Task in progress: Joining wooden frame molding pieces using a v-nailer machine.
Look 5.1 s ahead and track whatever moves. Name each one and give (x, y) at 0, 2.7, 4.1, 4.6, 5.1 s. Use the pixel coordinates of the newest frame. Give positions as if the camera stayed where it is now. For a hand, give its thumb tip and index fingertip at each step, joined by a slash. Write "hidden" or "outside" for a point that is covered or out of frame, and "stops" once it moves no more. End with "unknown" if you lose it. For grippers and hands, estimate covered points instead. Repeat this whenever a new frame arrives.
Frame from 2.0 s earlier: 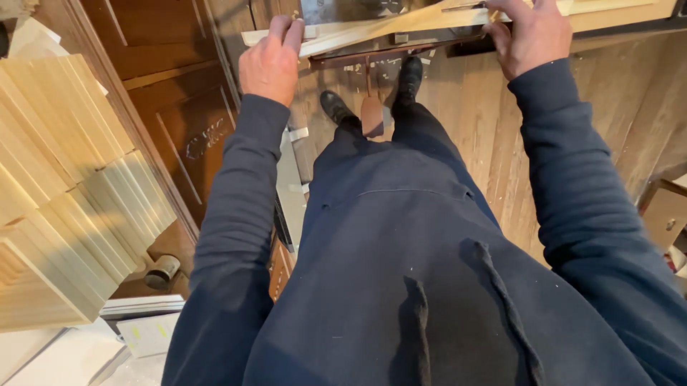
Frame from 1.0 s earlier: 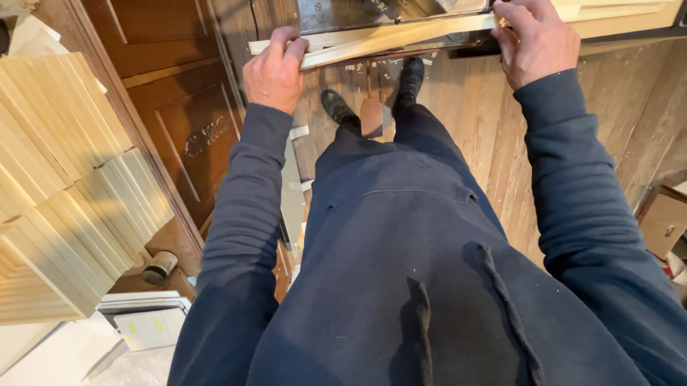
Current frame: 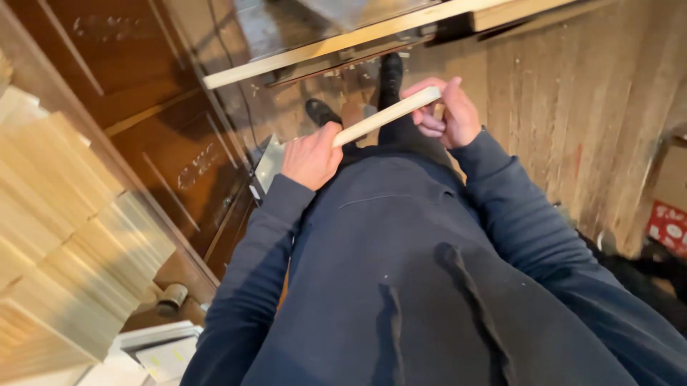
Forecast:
short mitered wooden molding piece: (376, 121) (481, 73) (476, 84) (467, 82) (481, 79)
small yellow pencil stub: (438, 109) (463, 74) (454, 82) (443, 82) (436, 91)
left hand: (337, 144)/(337, 134) (464, 86)/(454, 90) (455, 93)/(445, 97) (442, 93)/(434, 93) (444, 111)/(457, 87)
right hand: (455, 79)/(414, 91) outside unknown

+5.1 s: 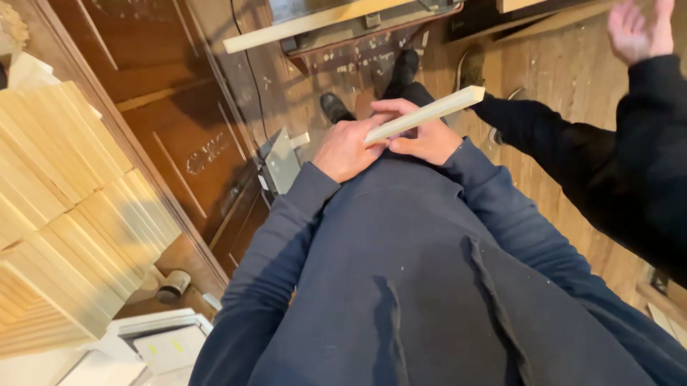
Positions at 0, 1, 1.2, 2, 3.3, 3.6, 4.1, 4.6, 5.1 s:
short mitered wooden molding piece: (421, 116) (400, 95) (407, 85) (438, 61) (435, 74) (462, 64) (551, 4) outside outside
small yellow pencil stub: (384, 123) (371, 138) (357, 137) (302, 132) (301, 105) (320, 105) (353, 108) (376, 110) (400, 112)
left hand: (385, 144)/(397, 122) (378, 149)/(370, 141) (370, 147)/(366, 133) (312, 122)/(312, 112) (332, 98)/(326, 93) (341, 104)/(339, 93) (374, 98)/(373, 95) (399, 103)/(390, 131) (421, 105)/(423, 93)
right hand: (390, 146)/(377, 103) (368, 126)/(358, 109) (376, 111)/(368, 110) (470, 46)/(448, 47) (440, 69)/(424, 69) (481, 53)/(456, 50) outside/(544, 8) unknown

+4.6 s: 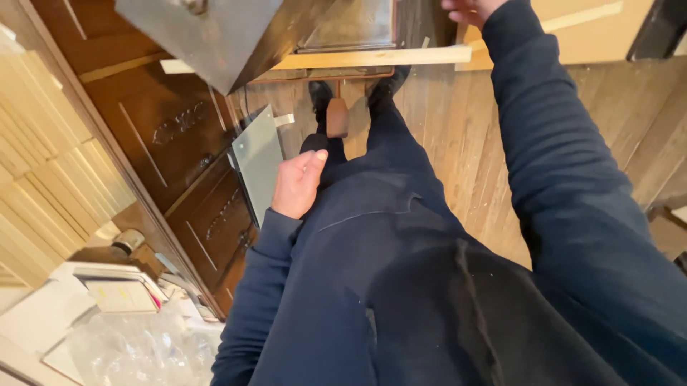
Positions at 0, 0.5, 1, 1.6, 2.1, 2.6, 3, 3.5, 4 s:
long wooden molding strip: (320, 60) (320, 60) (320, 60) (320, 55) (321, 82) (304, 99) (328, 52) (320, 30) (313, 35)
flat yellowish wooden stick: hidden (488, 116) (266, 130) (189, 138) (113, 115) (113, 123) (95, 129) (134, 78) hidden
small yellow pencil stub: (295, 155) (314, 164) (252, 153) hidden hidden hidden hidden hidden hidden
left hand: (321, 151)/(314, 174) (333, 161)/(340, 148) (271, 157)/(278, 147) (182, 152)/(167, 153) (140, 139)/(129, 137) (149, 138)/(134, 119) (118, 139)/(110, 127) (125, 88)/(120, 80) unknown

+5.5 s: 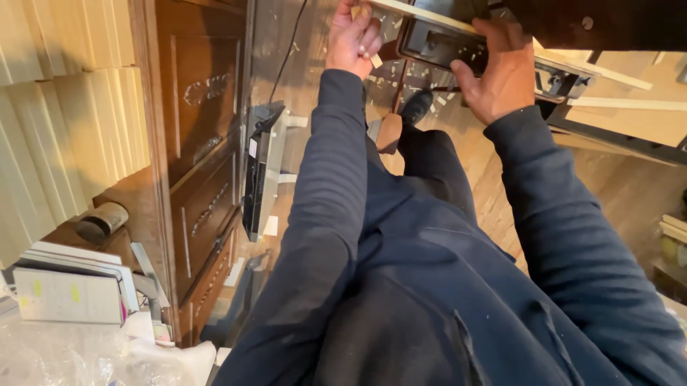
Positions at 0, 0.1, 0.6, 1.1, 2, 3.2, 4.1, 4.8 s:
long wooden molding strip: (494, 34) (495, 32) (496, 34) (502, 27) (532, 24) stops
flat yellowish wooden stick: (364, 30) (365, 29) (364, 32) (354, 37) (426, 130) outside outside (474, 19)
left hand: (364, 5)/outside (364, 7)/outside (360, 6)/(354, 2) (342, 11)/outside (430, 115)/(442, 106) outside outside (464, 14)/(464, 9)
right hand: (460, 65)/(479, 26) (460, 65)/(480, 25) (456, 64)/(475, 23) (456, 67)/(479, 18) (424, 140)/(422, 137) (479, 122)/(479, 114) (458, 87)/(457, 64) (469, 112)/(469, 100)

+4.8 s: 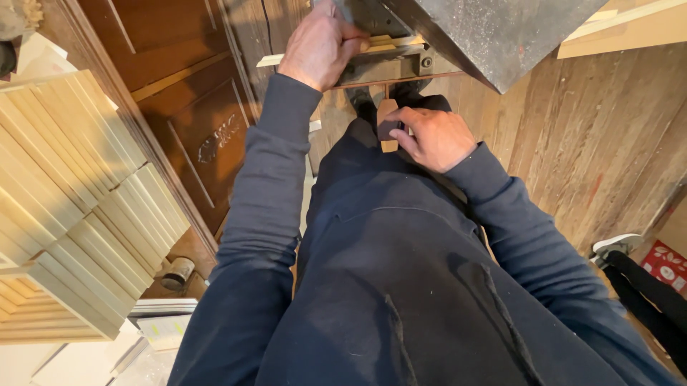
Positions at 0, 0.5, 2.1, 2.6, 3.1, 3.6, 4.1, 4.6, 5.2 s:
long wooden molding strip: (419, 40) (416, 40) (395, 53) (438, 45) (413, 41) (418, 35) (420, 40) (415, 40) (409, 43)
flat yellowish wooden stick: (371, 42) (371, 45) hidden hidden hidden (377, 39) (378, 45) (390, 42) (395, 41)
left hand: (359, 43)/(359, 35) (359, 44)/(360, 38) (291, 58)/(286, 44) (200, 74)/(200, 73) unknown
right hand: (394, 134)/(393, 121) (385, 129)/(381, 116) (358, 94)/(369, 32) (369, 86)/(389, 36) (363, 86)/(380, 29) (452, 93)/(455, 83) (553, 32)/(540, 19) (558, 20)/(543, 9) (553, 20)/(546, 31)

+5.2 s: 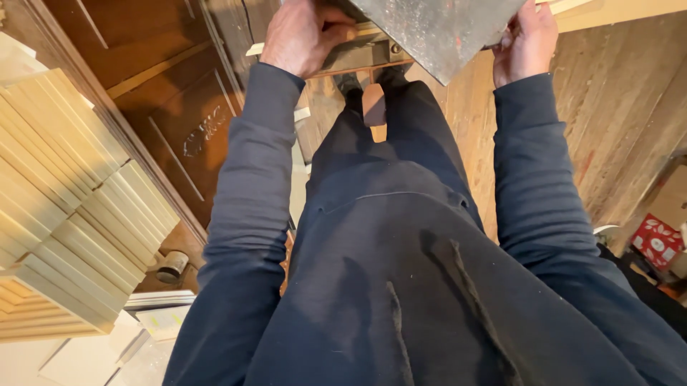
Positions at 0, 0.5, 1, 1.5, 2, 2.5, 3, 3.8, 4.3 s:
flat yellowish wooden stick: (362, 29) (358, 27) (360, 27) (359, 30) (358, 29) (359, 31) (352, 32) (344, 23) (351, 24)
left hand: (349, 31)/(345, 23) (345, 30)/(340, 22) (342, 32)/(339, 23) (341, 34)/(339, 23) (343, 34)/(338, 25) (341, 35)/(338, 25) (335, 35)/(331, 25) (328, 32)/(323, 20) (331, 29)/(325, 17)
right hand: outside/(522, 9) outside unknown

